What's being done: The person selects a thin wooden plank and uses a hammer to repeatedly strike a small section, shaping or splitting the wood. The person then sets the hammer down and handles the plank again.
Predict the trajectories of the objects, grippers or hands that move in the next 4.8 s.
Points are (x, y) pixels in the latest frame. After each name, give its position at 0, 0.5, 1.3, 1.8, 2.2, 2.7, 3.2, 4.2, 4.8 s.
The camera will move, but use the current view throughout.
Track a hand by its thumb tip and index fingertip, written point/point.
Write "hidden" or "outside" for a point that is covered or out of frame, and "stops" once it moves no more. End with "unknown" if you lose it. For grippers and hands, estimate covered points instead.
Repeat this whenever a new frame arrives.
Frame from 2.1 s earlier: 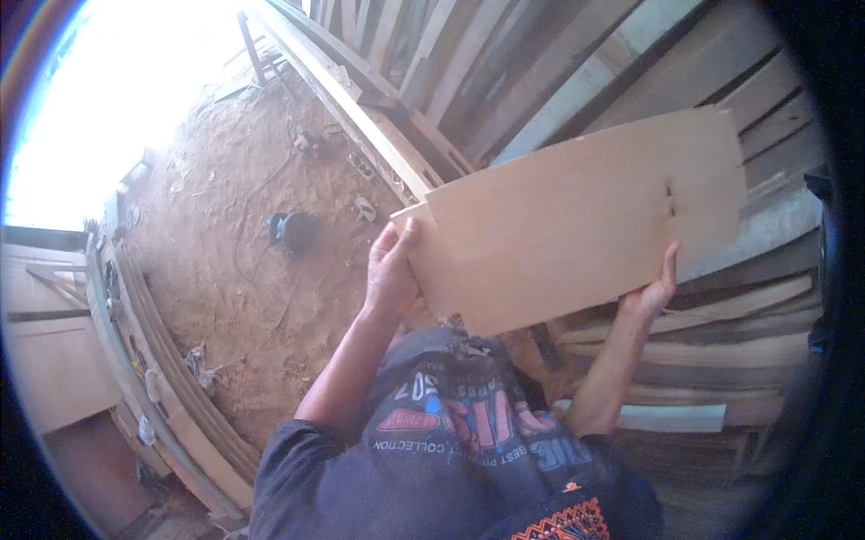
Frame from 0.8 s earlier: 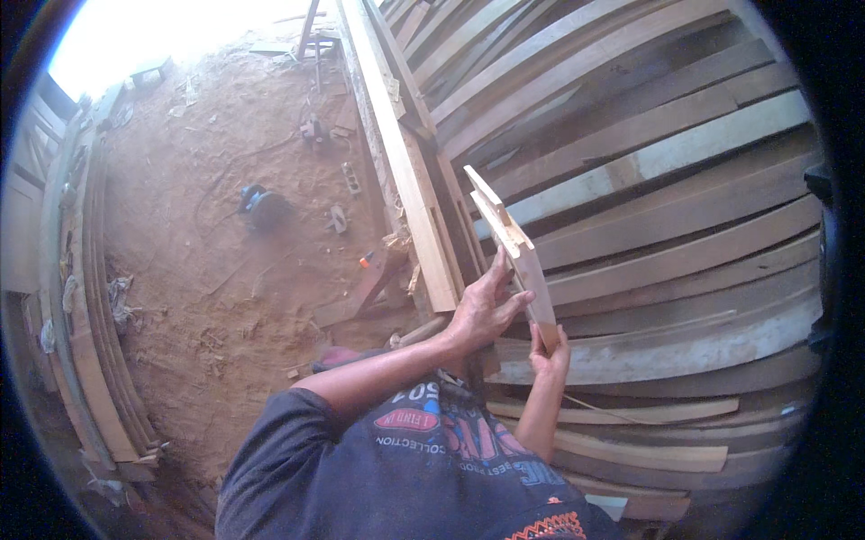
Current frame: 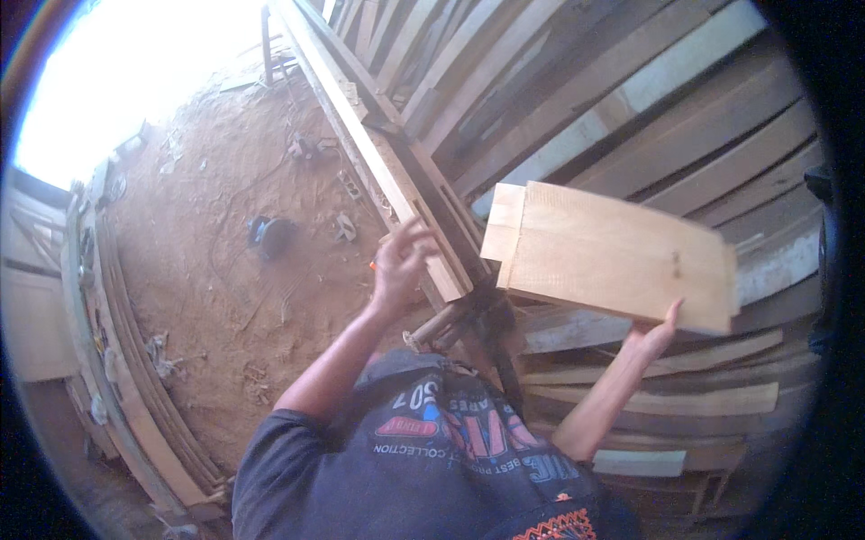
wide wooden plank with tenon ends: (611, 256) (642, 195) (576, 145) (584, 161) (559, 142) (531, 129) (560, 165) (576, 170) (589, 147)
metal try square: (383, 121) (383, 121) (383, 121) (383, 121) (383, 121) (383, 121) (383, 121) (383, 121) (422, 125)
left hand: (427, 243)/(419, 216) (555, 130)/(532, 113) (474, 62)/(486, 100) (491, 79)/(490, 116) (467, 88)/(471, 120) (453, 84)/(469, 116) (467, 102)/(470, 132) (436, 207)/(446, 182) (437, 213)/(448, 180)
right hand: (682, 298)/(672, 289) (686, 236)/(680, 230) (609, 164)/(631, 153) (613, 186)/(636, 177) (585, 188)/(609, 175) (564, 181)/(582, 168) (512, 244)/(536, 231) (516, 233)/(533, 223) (656, 176)/(661, 164)

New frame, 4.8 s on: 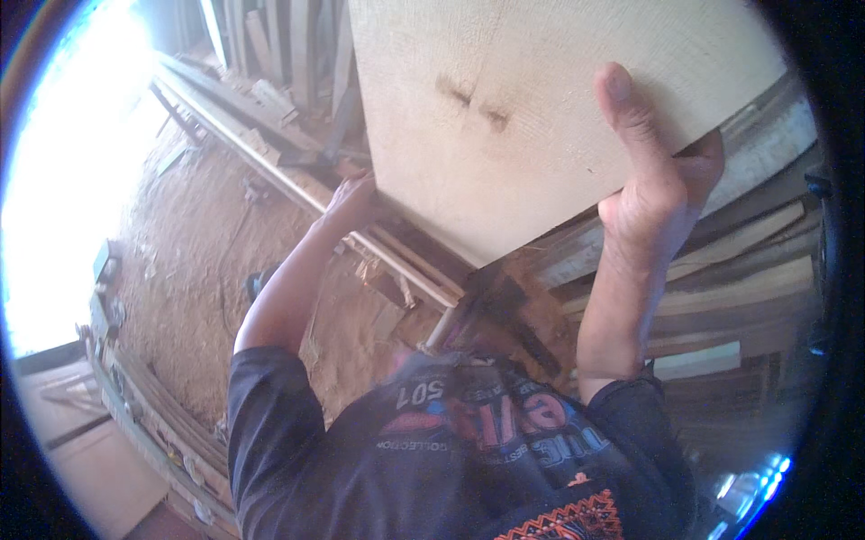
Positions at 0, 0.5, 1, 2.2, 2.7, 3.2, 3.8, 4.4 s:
wide wooden plank with tenon ends: (520, 115) (592, 139) (691, 230) (631, 201) (363, 230) (293, 433) (307, 460) (339, 482)
metal try square: (338, 138) (336, 150) (421, 181) (343, 159) (346, 172) (348, 183) stops
left hand: (397, 217)/(394, 176) (396, 219)/(391, 183) (392, 194)/(386, 162) (344, 209)/(357, 197) (304, 277)/(341, 252) (236, 427)/(240, 425) (254, 442)/(259, 446) (286, 463)/(294, 465)
right hand: (627, 125)/(629, 104) (785, 162)/(786, 128) unknown

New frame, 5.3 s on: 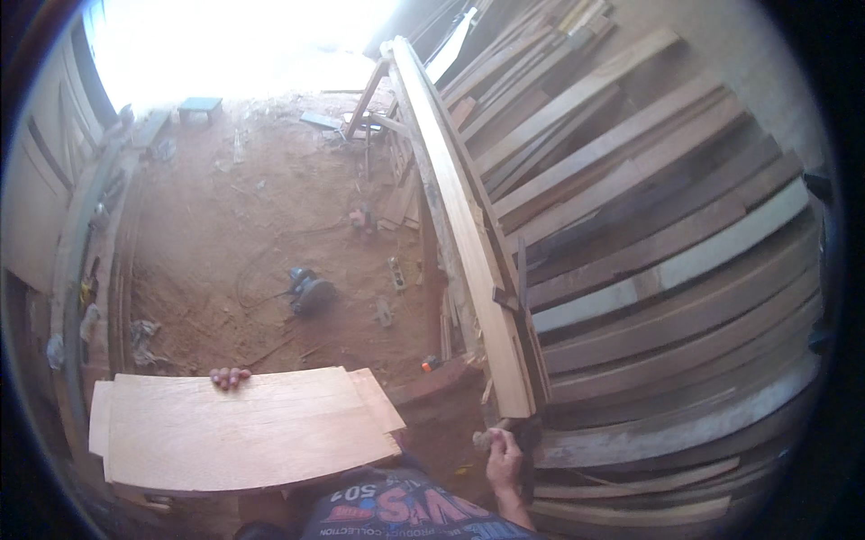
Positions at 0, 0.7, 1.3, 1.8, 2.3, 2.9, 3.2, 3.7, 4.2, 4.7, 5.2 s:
wide wooden plank with tenon ends: (243, 428) (237, 279) (237, 124) (277, 69) (334, 49) (351, 43) (348, 45) (357, 50) (378, 48) (371, 50) (368, 54)
black pen: hidden (451, 207) (356, 151) (381, 135) (427, 87) (382, 35) (368, 28) (379, 39) (396, 39) (396, 47) (387, 51)
left hand: (210, 381)/(214, 383) (188, 257)/(190, 257) (221, 91)/(229, 93) (276, 44)/(283, 46) (340, 37)/(345, 38) (372, 42)/(373, 39) (376, 45)/(377, 41) (397, 47)/(394, 45) (406, 48)/(403, 45) (397, 48)/(396, 46) (393, 53)/(393, 49)
right hand: (496, 432)/(493, 432) (441, 196)/(435, 209) (353, 145)/(358, 146) (379, 129)/(383, 132) (425, 85)/(427, 88) (380, 35)/(382, 35) (363, 26)/(366, 25) (376, 33)/(378, 37) (395, 38)/(398, 39) (394, 46)/(396, 47) (385, 51)/(388, 52)

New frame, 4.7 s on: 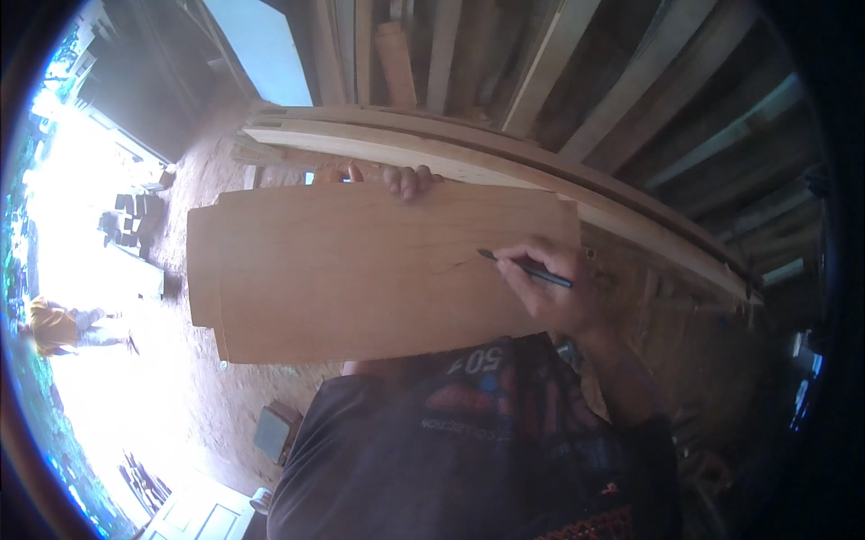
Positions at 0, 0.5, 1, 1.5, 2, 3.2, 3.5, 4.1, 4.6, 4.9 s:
wide wooden plank with tenon ends: (378, 270) (380, 283) (364, 238) (601, 245) (696, 415) (759, 369) (776, 358) (805, 346) (797, 261) (745, 215)
black pen: (527, 269) (543, 304) (547, 274) hidden hidden hidden hidden hidden hidden hidden
left hand: (353, 172)/(390, 196) (356, 184)/(387, 204) (409, 170)/(448, 169) (624, 264)/(626, 266) (707, 263)/(709, 244) (763, 296)/(763, 279) (782, 360)/(777, 350) (768, 311)/(768, 286) (734, 307)/(741, 270) (735, 308)/(743, 271)
right hand: (502, 263)/(500, 253) (530, 303)/(524, 290) (514, 338)/(539, 278) (656, 378)/(672, 369) (688, 446)/(693, 450) (750, 406)/(754, 408) (755, 409)/(758, 409) unknown

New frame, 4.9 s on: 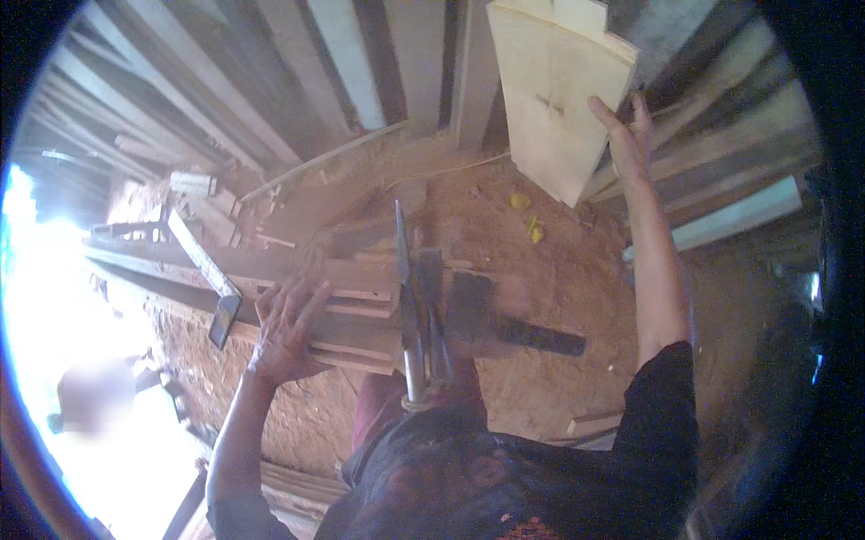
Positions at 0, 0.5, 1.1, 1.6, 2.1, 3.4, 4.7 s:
wide wooden plank with tenon ends: (557, 94) (479, 153) stops
black pen: hidden hidden (526, 333) (513, 321) hidden (520, 399) (518, 435)
metal try square: (212, 274) (212, 274) (212, 274) (232, 248) (174, 310) (329, 270) (400, 292)
hand saw with wooden handle: (407, 308) (407, 308) (407, 308) (407, 308) (407, 308) (407, 308) (497, 396)
dark chisel: (437, 337) (437, 337) (437, 337) (437, 337) (437, 337) (437, 337) (480, 433)
left hand: (338, 358)/(325, 282) (335, 361)/(330, 285) (358, 335)/(349, 283) (260, 275)/(250, 237) (193, 311)/(175, 289) (305, 239)/(310, 235) (415, 245)/(423, 228)
right hand: (591, 99)/(612, 87) (561, 170)/(572, 156) (505, 362)/(502, 327) (473, 359)/(486, 318) (387, 346)/(397, 289) (468, 393)/(500, 375) (447, 432)/(496, 419)

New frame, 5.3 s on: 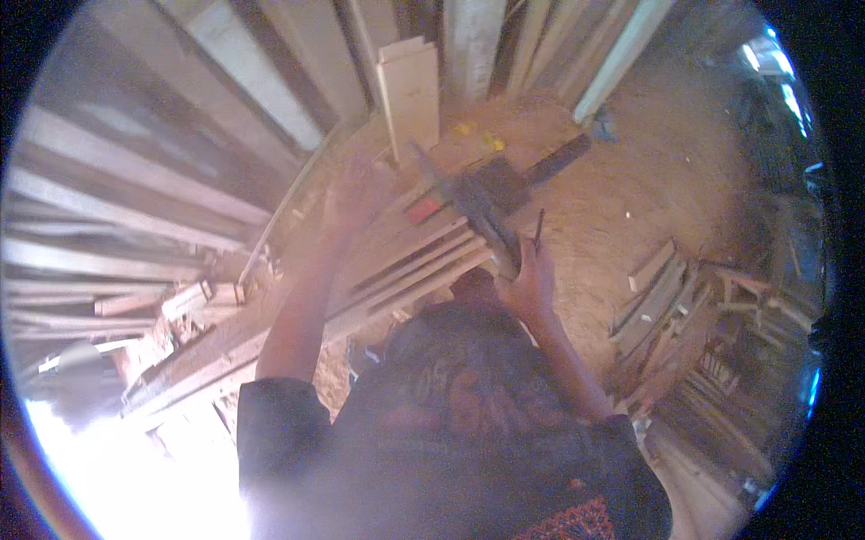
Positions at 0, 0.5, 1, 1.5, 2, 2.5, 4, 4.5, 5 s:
hand saw with wooden handle: (476, 213) (441, 211) (467, 320) (467, 320) (467, 320) (467, 320) (467, 320) (467, 320) (498, 216)
dark chisel: (503, 240) (504, 228) hidden hidden hidden hidden (481, 196) (489, 200) (503, 229)
left hand: (380, 175)/(365, 156) (320, 309)/(290, 289) (356, 299)/(332, 291) (346, 290)/(326, 285) (316, 306)/(276, 299) (321, 282)/(272, 282) (453, 311)/(428, 292) (462, 293)/(447, 277) (496, 262)/(475, 253)
right hand: (503, 273)/(522, 235) (507, 254)/(520, 216) (498, 201)/(471, 191) (428, 217)/(415, 213) (469, 173)/(462, 162) (462, 242)/(460, 213) (493, 230)/(497, 195) (495, 231)/(503, 207) (504, 259)/(509, 244)

